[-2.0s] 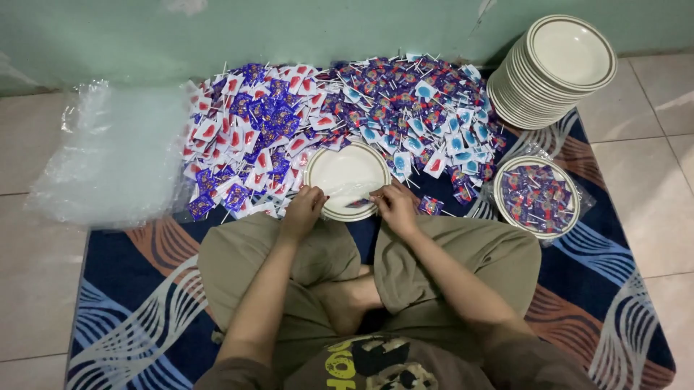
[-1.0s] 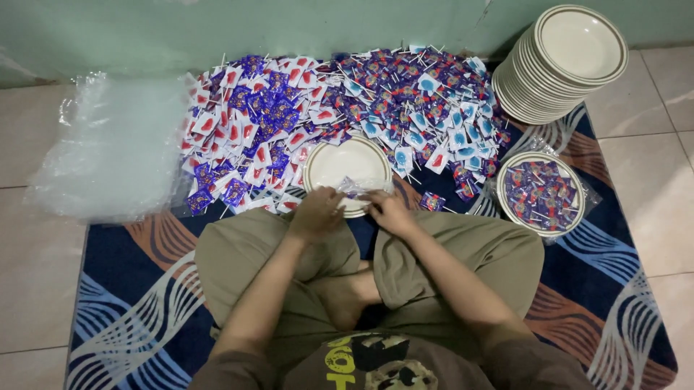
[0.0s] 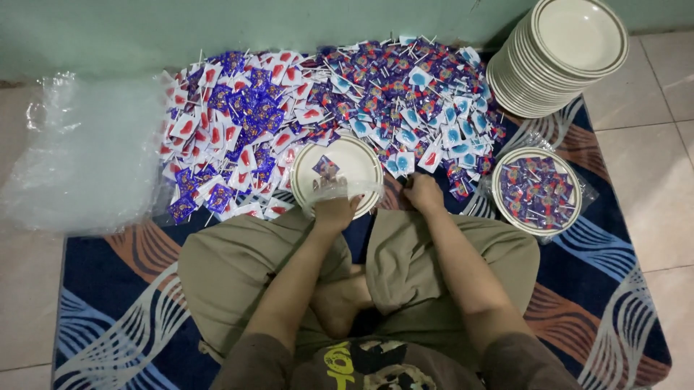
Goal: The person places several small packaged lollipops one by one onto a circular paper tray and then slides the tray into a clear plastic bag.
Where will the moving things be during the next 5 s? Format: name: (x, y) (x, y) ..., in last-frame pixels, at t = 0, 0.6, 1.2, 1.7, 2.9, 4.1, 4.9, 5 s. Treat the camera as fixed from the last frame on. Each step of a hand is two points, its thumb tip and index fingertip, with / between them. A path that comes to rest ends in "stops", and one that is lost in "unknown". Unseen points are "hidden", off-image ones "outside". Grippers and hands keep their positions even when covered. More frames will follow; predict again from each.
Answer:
purple wrapped lollipop: hidden (384, 160) (361, 189) (339, 173) (334, 178) hidden hidden hidden
purple wrapped lollipop: (429, 200) (429, 200) (429, 200) hidden (334, 162) stops
purple wrapped lollipop: hidden hidden hidden hidden hidden (354, 183) (350, 163) (347, 166)
left hand: (362, 195)/(343, 178) (357, 201)/(343, 173) (347, 201)/(341, 198) (366, 211)/(355, 191) (365, 200)/(352, 202) (361, 211)/(356, 198) (364, 199)/(354, 197) (365, 201)/(350, 213)
right hand: (406, 192)/(409, 182) (403, 183)/(399, 181) (377, 202)/(378, 196) (387, 192)/(387, 192) (402, 191)/(404, 191) (389, 204)/(388, 206) (399, 187)/(401, 179) (398, 187)/(401, 179)

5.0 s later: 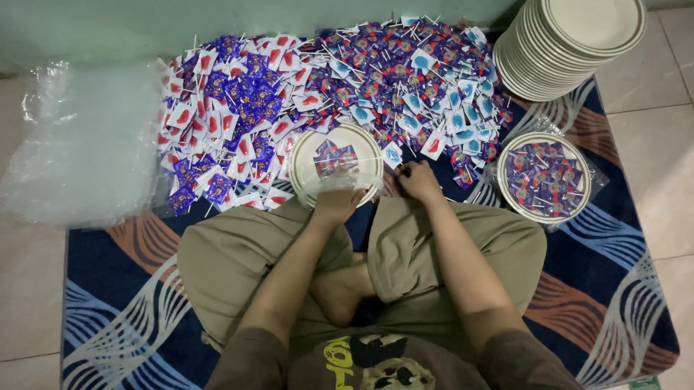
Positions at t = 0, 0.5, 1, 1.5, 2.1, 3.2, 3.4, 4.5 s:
white and blue wrapped lollipop: (391, 154) (393, 155) (403, 159) (405, 161) (400, 160) hidden hidden hidden
left hand: (366, 191)/(352, 204) (359, 192)/(354, 198) (362, 186)/(347, 201) (382, 194)/(353, 202) (384, 192)/(363, 190) (376, 203)/(360, 184) (372, 205)/(355, 170) (352, 206)/(346, 176)
right hand: (400, 176)/(403, 168) (398, 177)/(403, 169) (402, 185)/(405, 175) (404, 183)/(411, 179) (406, 183)/(407, 181) (407, 171)/(407, 173) (406, 164)/(401, 166) (381, 181)/(380, 185)

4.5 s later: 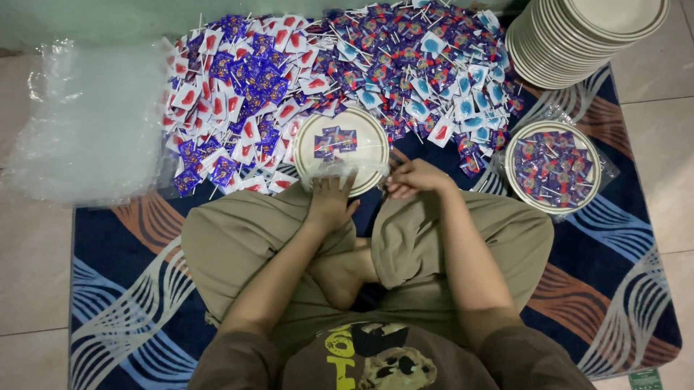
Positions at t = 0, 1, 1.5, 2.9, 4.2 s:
blue and purple wrapped lollipop: hidden hidden (399, 136) (321, 155) hidden
left hand: (360, 202)/(354, 171) (368, 196)/(353, 171) (366, 181)/(353, 173) (361, 192)/(346, 177) (362, 196)/(343, 178)
right hand: (390, 178)/(389, 181) (418, 157)/(415, 154) (420, 161)/(416, 154) (411, 157)/(410, 139) (370, 190)/(364, 178)

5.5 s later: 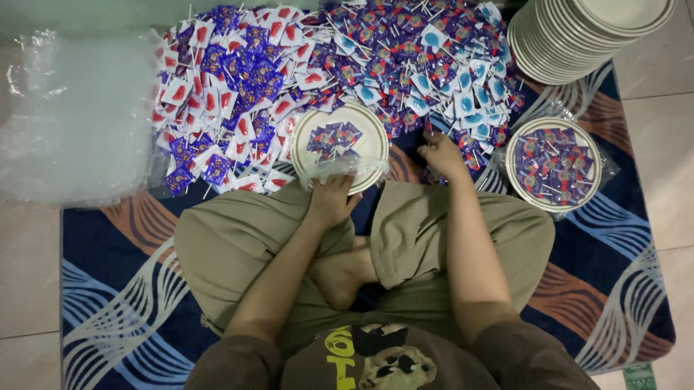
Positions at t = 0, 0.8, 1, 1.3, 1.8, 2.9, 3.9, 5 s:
purple wrapped lollipop: (429, 128) (369, 189) (371, 188) (370, 186) (365, 175) (366, 147) hidden hidden
purple wrapped lollipop: hidden hidden hidden hidden hidden hidden (454, 110) (350, 173)
left hand: (362, 195)/(353, 175) (361, 195)/(358, 170) (363, 199)/(372, 178) (360, 193)/(363, 177) (363, 186)/(362, 172) (383, 194)/(369, 170) (367, 194)/(355, 174) (342, 179)/(338, 186)
right hand: (420, 152)/(421, 137) (380, 181)/(384, 150) (380, 178)/(370, 172) (395, 181)/(392, 161) (397, 176)/(395, 177) (409, 166)/(411, 164) (455, 114)/(456, 106) (397, 168)/(395, 157)

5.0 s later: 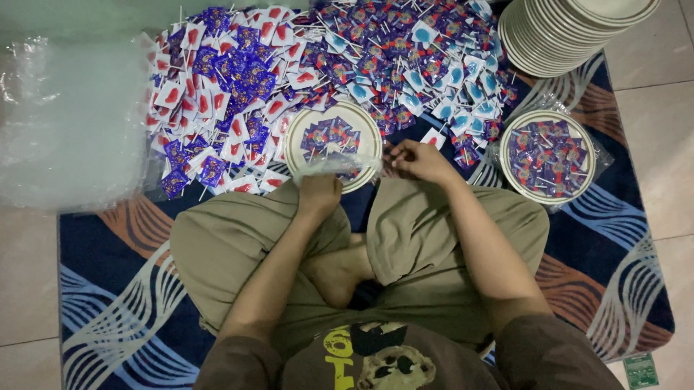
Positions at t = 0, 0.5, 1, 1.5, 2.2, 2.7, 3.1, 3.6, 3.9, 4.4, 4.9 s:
purple wrapped lollipop: (347, 173) (334, 151) hidden hidden hidden hidden hidden hidden hidden hidden hidden
purple wrapped lollipop: hidden hidden hidden (446, 117) (378, 175) (370, 182) (330, 166) (330, 154) hidden hidden hidden
purple wrapped lollipop: hidden hidden hidden hidden hidden hidden hidden hidden hidden (416, 118) (401, 167)
left hand: (339, 180)/(335, 187) (354, 183)/(335, 179) (353, 196)/(350, 176) (358, 190)/(356, 169) (364, 189)/(367, 188) (368, 200)/(369, 197) (331, 181)/(328, 179) (349, 191)/(341, 170) (347, 201)/(342, 173) (347, 203)/(344, 175) (356, 192)/(355, 184)
right hand: (394, 167)/(392, 156) (422, 148)/(423, 144) (437, 141)/(438, 126) (450, 122)/(450, 116) (386, 168)/(382, 163) (374, 185)/(373, 176) (386, 169)/(386, 161) (423, 151)/(424, 146) (417, 146)/(420, 127) (419, 135)/(420, 117) (412, 163)/(407, 158)

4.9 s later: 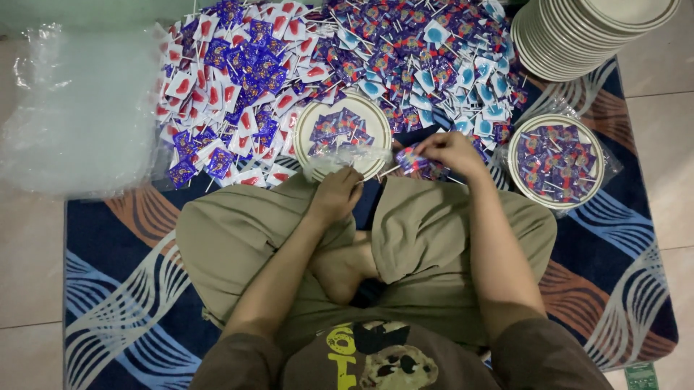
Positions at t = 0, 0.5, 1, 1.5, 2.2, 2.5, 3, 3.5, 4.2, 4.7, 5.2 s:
purple wrapped lollipop: (410, 161) (363, 167) (351, 156) hidden hidden hidden hidden hidden hidden hidden hidden
purple wrapped lollipop: hidden hidden hidden hidden (403, 157) (380, 172) (349, 158) (348, 155) hidden hidden hidden
purple wrapped lollipop: hidden hidden hidden hidden hidden hidden hidden hidden hidden (435, 115) (415, 118)
left hand: (363, 186)/(363, 178) (344, 180)/(343, 181) (354, 184)/(348, 170) (364, 193)/(361, 167) (362, 184)/(361, 174) (354, 179)/(359, 180) (330, 168)/(338, 171) (355, 181)/(342, 167) (369, 202)/(367, 168) (364, 203)/(367, 172) (359, 199)/(362, 172)
right hand: (421, 158)/(416, 153) (400, 169)/(399, 157) (410, 155)/(408, 150) (416, 156)/(419, 133) (415, 156)/(408, 139) (391, 173)/(387, 164) (396, 169)/(393, 163) (399, 162)/(397, 157) (425, 142)/(435, 116) (436, 133)/(434, 116) (447, 125)/(445, 121)

